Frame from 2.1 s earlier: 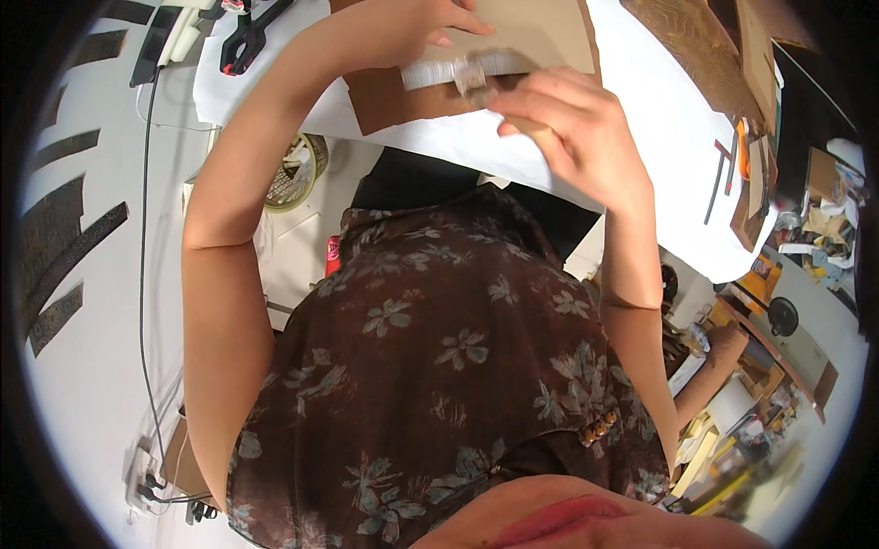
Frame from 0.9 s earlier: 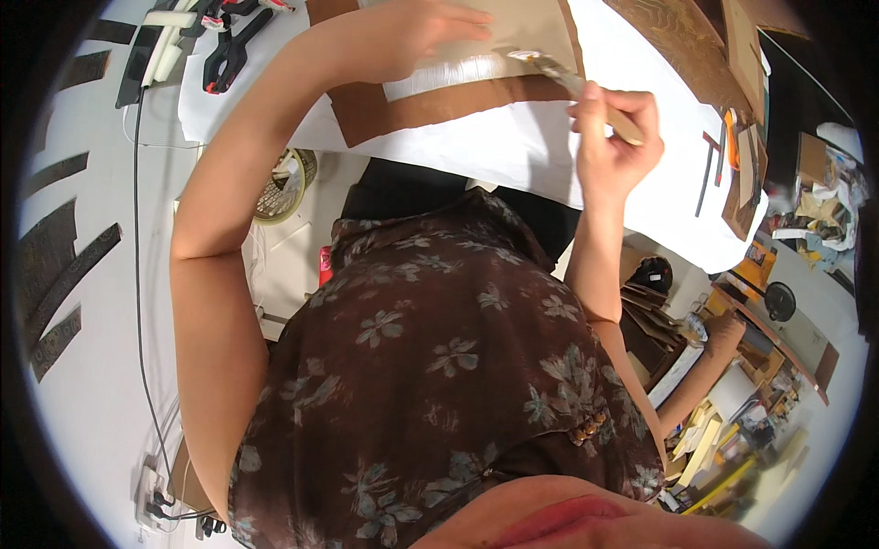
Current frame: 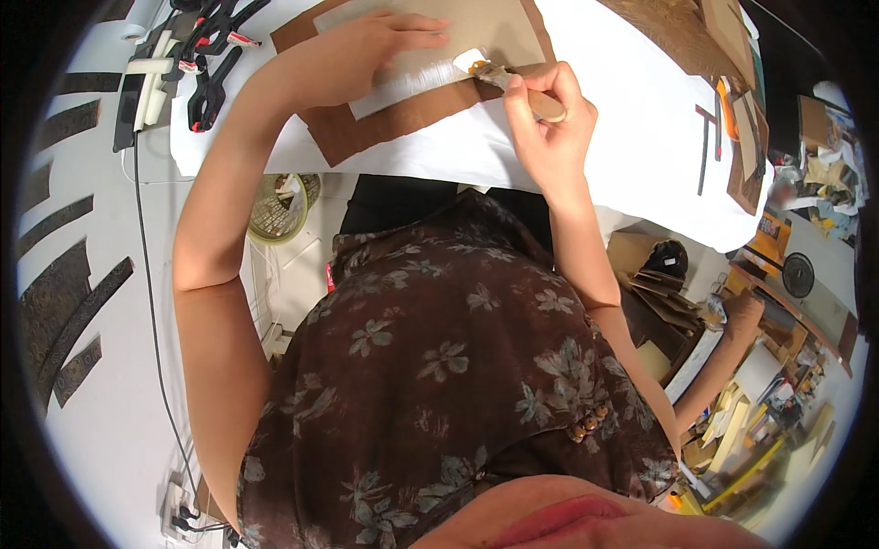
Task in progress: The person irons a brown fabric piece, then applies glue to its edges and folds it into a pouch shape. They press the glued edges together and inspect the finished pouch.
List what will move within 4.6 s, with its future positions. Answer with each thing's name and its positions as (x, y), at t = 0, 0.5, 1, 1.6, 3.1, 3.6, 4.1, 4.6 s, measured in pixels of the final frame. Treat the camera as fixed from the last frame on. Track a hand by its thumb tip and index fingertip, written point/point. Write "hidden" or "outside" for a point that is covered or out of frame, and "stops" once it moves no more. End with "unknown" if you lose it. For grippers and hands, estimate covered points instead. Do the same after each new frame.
wooden-handled glue brush: (511, 85) (519, 94) (527, 94) (599, 71) hidden (559, 71) (565, 80) (580, 73)
left hand: (367, 58)/(448, 40) (386, 57)/(443, 41) (375, 61)/(440, 40) (378, 59)/(442, 40) (411, 61)/(461, 45) (406, 50)/(445, 40) (401, 51)/(442, 41) (398, 52)/(442, 43)
right hand: (515, 84)/(534, 100) (522, 115)/(514, 92) (531, 109)/(523, 92) (599, 77)/(593, 62) unknown

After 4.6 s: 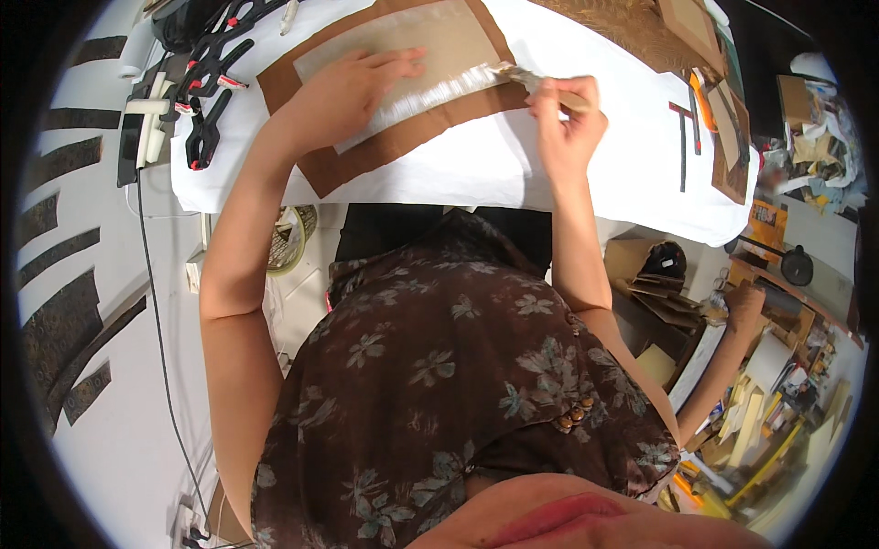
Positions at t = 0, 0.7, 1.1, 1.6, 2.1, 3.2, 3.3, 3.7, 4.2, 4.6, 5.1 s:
wooden-handled glue brush: (541, 86) (525, 90) (496, 97) (452, 111) (423, 142) (365, 147) (372, 167) (519, 94) (546, 85) outside outside
left hand: (371, 87)/(411, 74) (372, 85)/(412, 72) (377, 84)/(410, 72) (383, 85)/(415, 70) (381, 81)/(422, 61) (384, 86)/(419, 69) (386, 84)/(421, 71) (391, 79)/(429, 67) (374, 85)/(416, 71) (376, 97)/(416, 75) (351, 122)/(350, 112)
right hand: (541, 78)/(549, 95) (530, 84)/(542, 104) (495, 91)/(509, 106) (450, 104)/(469, 122) (416, 134)/(441, 149) (362, 153)/(379, 162) (361, 160)/(382, 171) (523, 90)/(532, 104) (548, 77)/(555, 96) outside outside

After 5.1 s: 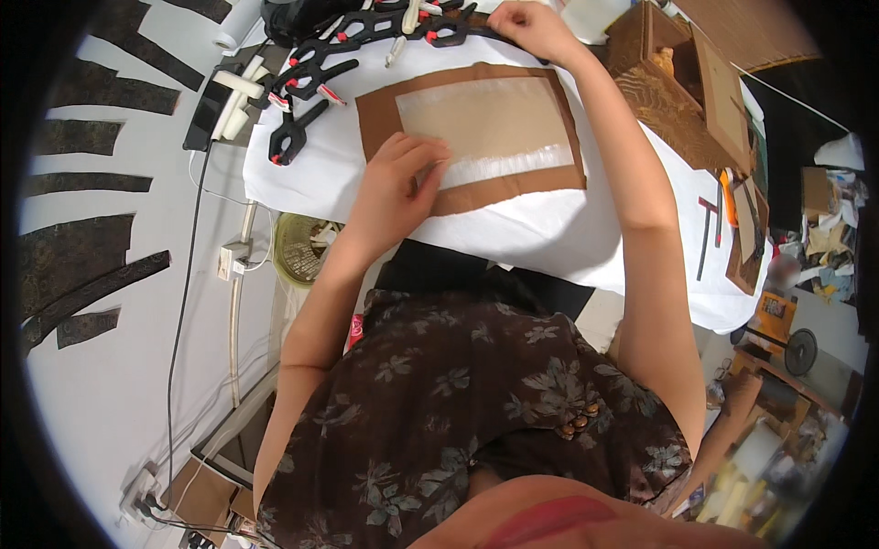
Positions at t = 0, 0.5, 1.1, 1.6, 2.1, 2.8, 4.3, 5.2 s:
brown fabric piece with beige backing: (474, 135) (481, 141) (488, 168) (482, 172) (481, 166) (480, 169) (455, 157) (453, 156)
left hand: (441, 166)/(442, 157) (510, 157)/(498, 151) (512, 185)/(513, 173) (502, 194)/(503, 183) (488, 151)/(490, 122) (490, 153)/(498, 124) (511, 188)/(506, 162) (513, 168)/(501, 170)
right hand: (495, 30)/(497, 25) (499, 70)/(513, 76) (539, 138)/(555, 160) (548, 153)/(553, 174) (525, 116)/(543, 114) (520, 113)/(517, 106) (546, 159)/(553, 143) (531, 147)/(540, 148)

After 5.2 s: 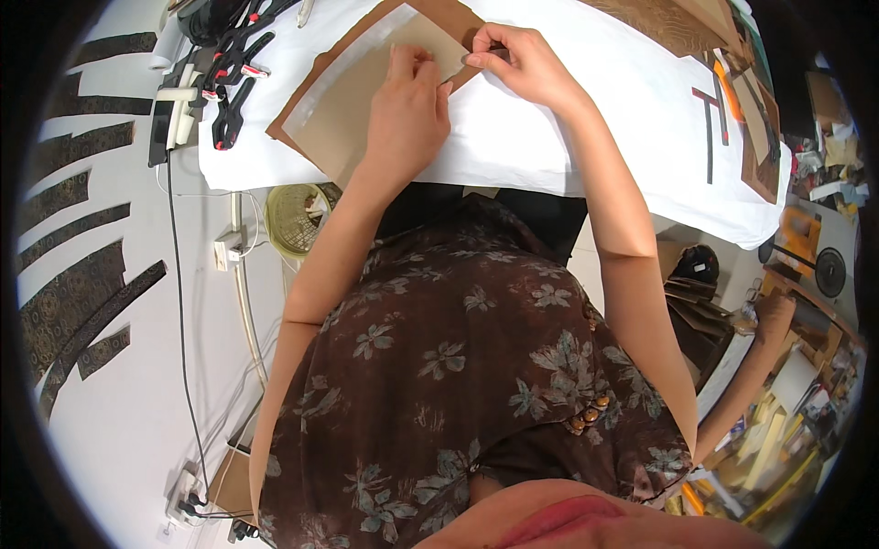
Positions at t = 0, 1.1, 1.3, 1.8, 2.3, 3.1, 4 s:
left hand: (447, 83)/(434, 89) (435, 77)/(427, 68) (421, 72)/(421, 62) (415, 74)/(426, 57) (428, 127)/(406, 97) (407, 108)/(397, 99) (399, 105)/(395, 94)
right hand: (469, 58)/(481, 58) (456, 58)/(468, 49) (460, 42)/(471, 30) (436, 109)/(427, 103) (421, 118)/(427, 108) (414, 107)/(418, 96) (413, 79)/(418, 73)

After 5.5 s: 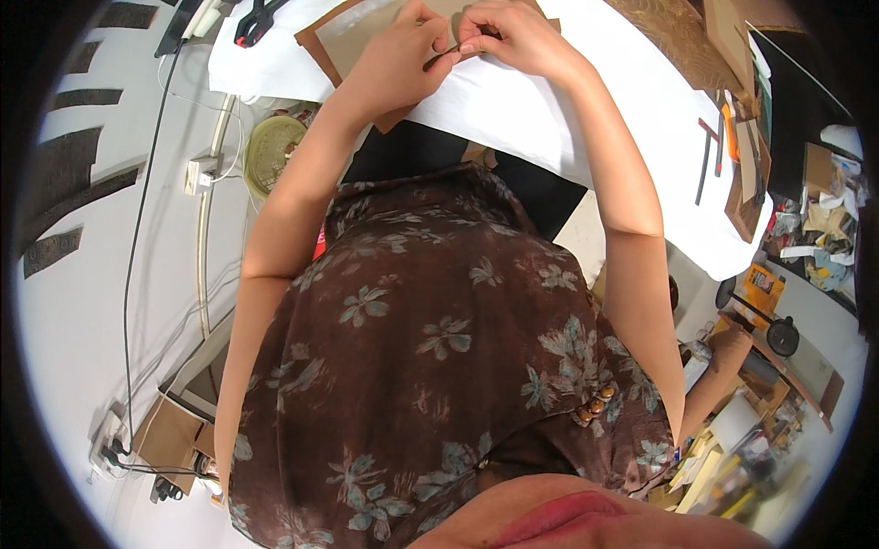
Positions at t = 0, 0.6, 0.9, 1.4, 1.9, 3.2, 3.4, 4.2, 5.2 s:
brown fabric piece with beige backing: (418, 38) (420, 38) (421, 33) (419, 31) (419, 34) (452, 18) (452, 19) (453, 18) (461, 9)
left hand: (462, 58)/(440, 49) (449, 53)/(445, 32) (449, 52)/(447, 29) (434, 41)/(431, 32) (425, 34)/(427, 28) (337, 47)/(329, 32) (345, 1)/outside (412, 77)/(394, 63) (426, 68)/(453, 45)
right hand: (467, 45)/(477, 40) (464, 46)/(472, 39) (464, 21)/(468, 13) (470, 36)/(476, 19) (444, 76)/(442, 32) (463, 62)/(454, 19) (461, 65)/(452, 19) (459, 60)/(455, 13) (488, 49)/(463, 9)

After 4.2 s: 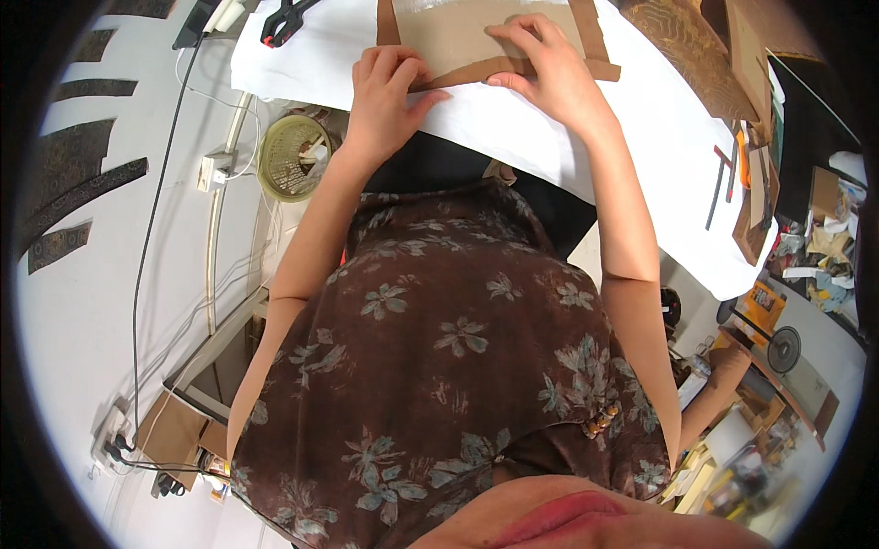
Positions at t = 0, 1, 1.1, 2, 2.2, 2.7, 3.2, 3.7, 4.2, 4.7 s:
brown fabric piece with beige backing: (488, 36) (496, 26) (498, 23) outside (565, 3) (552, 16) (516, 30) (519, 36) stops
left hand: (442, 92)/(426, 77) (457, 83)/(487, 65) (453, 78)/(481, 62) outside outside outside outside outside (545, 27)/outside (521, 19)/outside
right hand: (490, 79)/(490, 30) (518, 68)/(498, 27) (522, 66)/(502, 24) outside outside outside (592, 27)/(585, 20) (552, 83)/(581, 25) (554, 72)/(586, 22) (569, 63)/(590, 30)

